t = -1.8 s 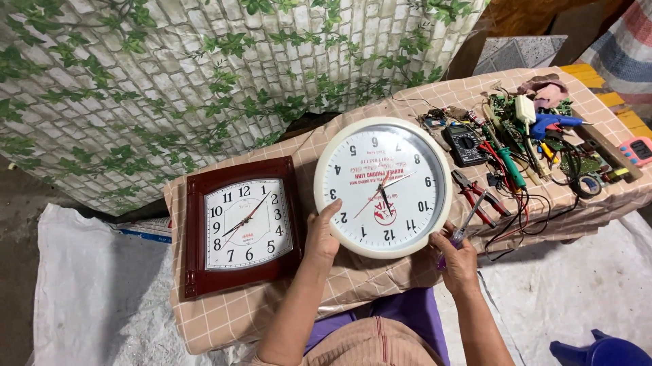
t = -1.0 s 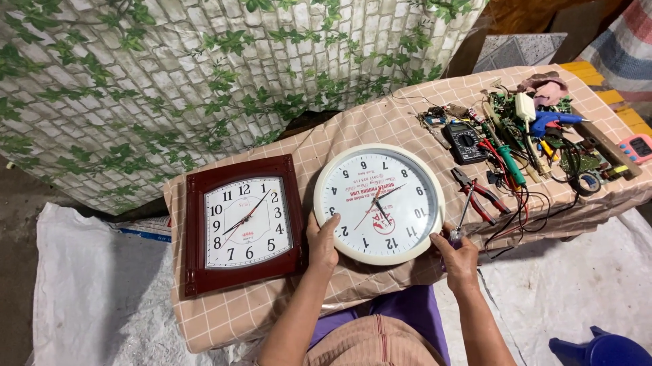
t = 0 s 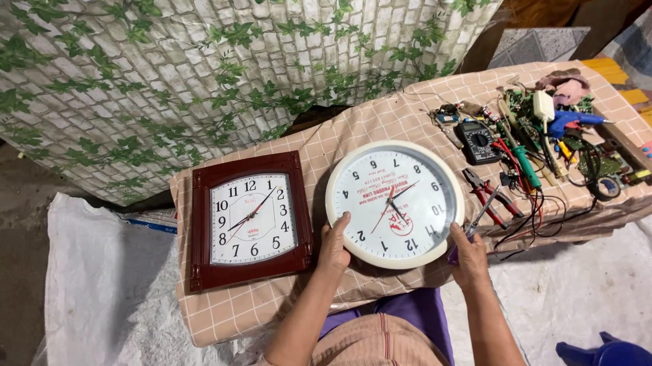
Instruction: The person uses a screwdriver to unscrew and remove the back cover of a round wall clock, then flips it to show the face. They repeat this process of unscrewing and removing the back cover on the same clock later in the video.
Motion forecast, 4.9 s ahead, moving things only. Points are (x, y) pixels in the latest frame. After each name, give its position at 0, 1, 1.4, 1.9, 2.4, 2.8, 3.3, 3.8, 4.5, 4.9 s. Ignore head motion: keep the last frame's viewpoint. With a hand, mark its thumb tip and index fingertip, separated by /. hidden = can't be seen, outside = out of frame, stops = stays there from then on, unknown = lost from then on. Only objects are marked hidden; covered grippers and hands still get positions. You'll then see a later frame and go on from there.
round wall clock with cream rim and black back: (394, 204) (401, 213) (399, 228) (393, 234) (387, 236) (395, 234) (418, 185) (405, 161) (391, 221) (394, 230)
purple-handled screwdriver: (470, 232) (485, 241) (486, 245) (478, 245) (474, 245) (482, 235) (518, 179) (502, 161) (435, 299) (438, 301)
left hand: (355, 209)/(339, 218) (346, 220)/(344, 214) (345, 199)/(341, 194) (344, 191)/(336, 191) (340, 192)/(332, 184) (341, 198)/(344, 192) (338, 148)/(347, 143) (317, 136)/(341, 145) (334, 173)/(351, 174) (330, 193)/(350, 203)
right hand: (449, 218)/(451, 231) (455, 244)/(457, 231) (456, 253)/(457, 245) (451, 256)/(452, 250) (446, 256)/(447, 244) (455, 242)/(458, 233) (482, 193)/(492, 178) (470, 184)/(474, 151) (443, 273)/(427, 260) (447, 280)/(432, 263)

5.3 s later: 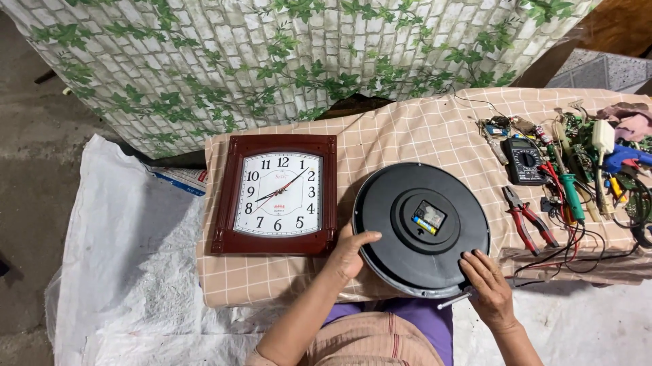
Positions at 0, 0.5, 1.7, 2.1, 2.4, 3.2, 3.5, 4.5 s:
round wall clock with cream rim and black back: (421, 230) (414, 227) (423, 223) (420, 223) (421, 223) (416, 220) (412, 220) (401, 219)
purple-handled screwdriver: (461, 298) (472, 284) (505, 256) (515, 249) (511, 243) (444, 228) (446, 225) (370, 208)
left hand: (379, 237)/(374, 214) (381, 240)/(367, 219) (381, 235)/(368, 223) (383, 237)/(369, 225) (379, 238)/(367, 227) (382, 236)/(369, 226) (383, 235)/(371, 224) (382, 240)/(369, 219)
right hand: (475, 274)/(462, 262) (479, 287)/(467, 257) (473, 270)/(491, 242) (484, 265)/(495, 238) (487, 253)/(499, 225) (442, 246)/(441, 213) (441, 241)/(444, 209) (383, 211)/(379, 209)

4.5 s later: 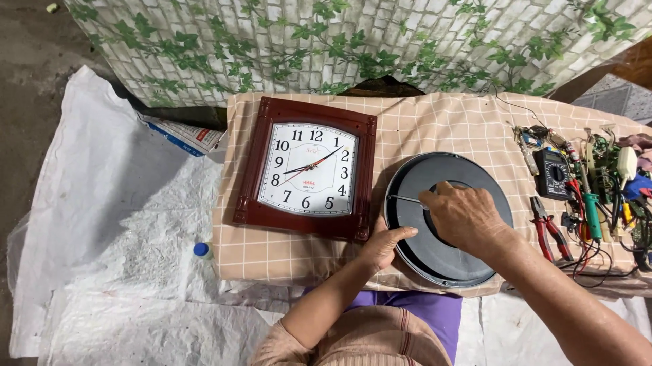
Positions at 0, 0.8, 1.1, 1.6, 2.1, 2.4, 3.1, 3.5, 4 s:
purple-handled screwdriver: (420, 202) (416, 201) (417, 201) (416, 202) (416, 202) (407, 198) (419, 204) (408, 197) (399, 197)
right hand: (437, 208)/(428, 205) (436, 210)/(424, 203) (435, 211)/(424, 203) (434, 211)/(422, 202) (437, 207)/(424, 205) (430, 201)/(427, 206) (430, 215)/(424, 199) (434, 198)/(435, 205) (423, 195)/(424, 205)

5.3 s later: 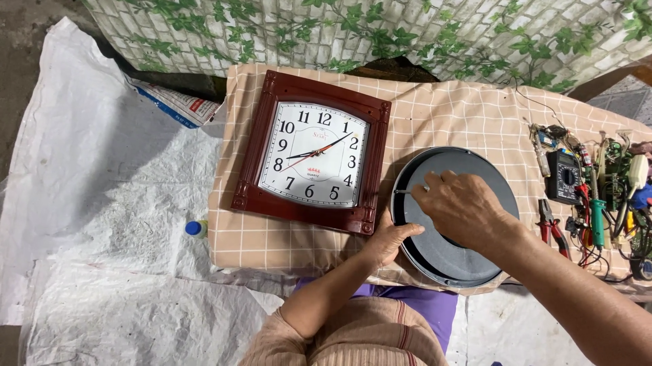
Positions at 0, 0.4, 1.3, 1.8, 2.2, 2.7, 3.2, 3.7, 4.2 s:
round wall clock with cream rim and black back: (454, 217) (454, 217) (467, 217) (482, 215) (502, 217) (531, 216) stops
purple-handled screwdriver: (410, 192) (423, 193) (453, 207) (520, 311) (512, 311) (495, 313) (495, 305) (499, 314) (498, 324)
left hand: (421, 233)/(405, 206) (417, 236)/(401, 213) (437, 224)/(417, 200) (427, 213)/(408, 191) (428, 212)/(406, 185) (415, 205)/(398, 179) (431, 213)/(423, 187) (446, 267)/(450, 266) (447, 270)/(455, 265)
right hand: (433, 200)/(434, 203) (435, 195)/(441, 198) (457, 217)/(456, 205) (529, 327)/(527, 309) (521, 327)/(520, 313) (499, 330)/(503, 308) (518, 336)/(499, 322) (494, 362)/(497, 322) (503, 351)/(492, 320)

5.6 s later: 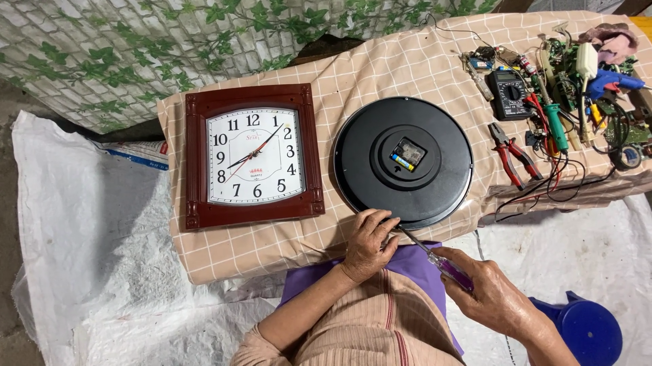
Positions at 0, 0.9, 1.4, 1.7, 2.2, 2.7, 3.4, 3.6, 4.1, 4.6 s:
purple-handled screwdriver: (436, 259) (459, 225) (517, 166) (516, 157) (513, 151) (508, 143) (514, 137) (515, 132) (507, 128) (513, 129)
left hand: (399, 232)/(397, 218) (387, 205)/(391, 191) (407, 194)/(407, 173) (376, 177)/(370, 161) (376, 180)/(371, 164) (468, 163)/(485, 133) (509, 150)/(515, 139) (506, 147)/(510, 139) (498, 145)/(503, 137) (513, 146)/(516, 134)
right hand: (445, 280)/(430, 252) (469, 257)/(457, 226) (525, 177)/(522, 164) (522, 165)/(518, 154) (514, 159)/(512, 150) (503, 145)/(501, 146) (524, 133)/(520, 121) (514, 132)/(513, 125) (508, 119)/(521, 122) (513, 138)/(517, 123)

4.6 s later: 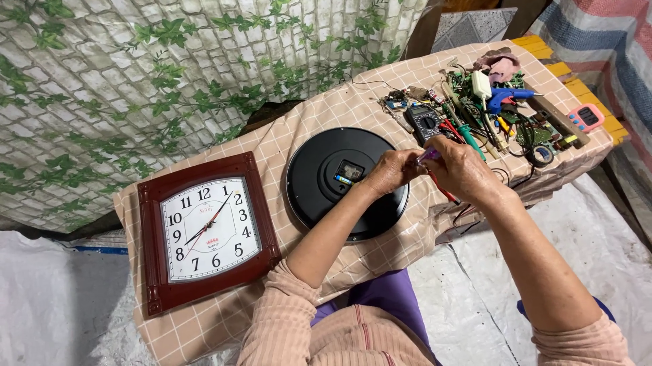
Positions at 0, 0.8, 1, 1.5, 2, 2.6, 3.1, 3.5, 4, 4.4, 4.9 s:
purple-handled screwdriver: (425, 157) (426, 156) (427, 153) (428, 154) (442, 169) (390, 238) (416, 192) (405, 148) (369, 112) (361, 112) (359, 114)
left hand: (433, 169)/(432, 159) (432, 165)/(429, 157) (431, 163)/(432, 150) (431, 167)/(437, 154) (345, 203)/(338, 184) (333, 240)/(319, 220) (322, 203)/(299, 185) (322, 146)/(319, 135) (326, 151)/(321, 141) (342, 141)/(338, 128) (343, 144)/(339, 131)
right hand: (427, 164)/(426, 150) (431, 161)/(427, 147) (429, 161)/(433, 147) (427, 151)/(440, 145) (454, 167)/(460, 157) (408, 245)/(408, 230) (444, 200)/(448, 185) (425, 156)/(429, 140) (384, 114)/(385, 100) (372, 115)/(374, 103) (369, 116)/(372, 104)

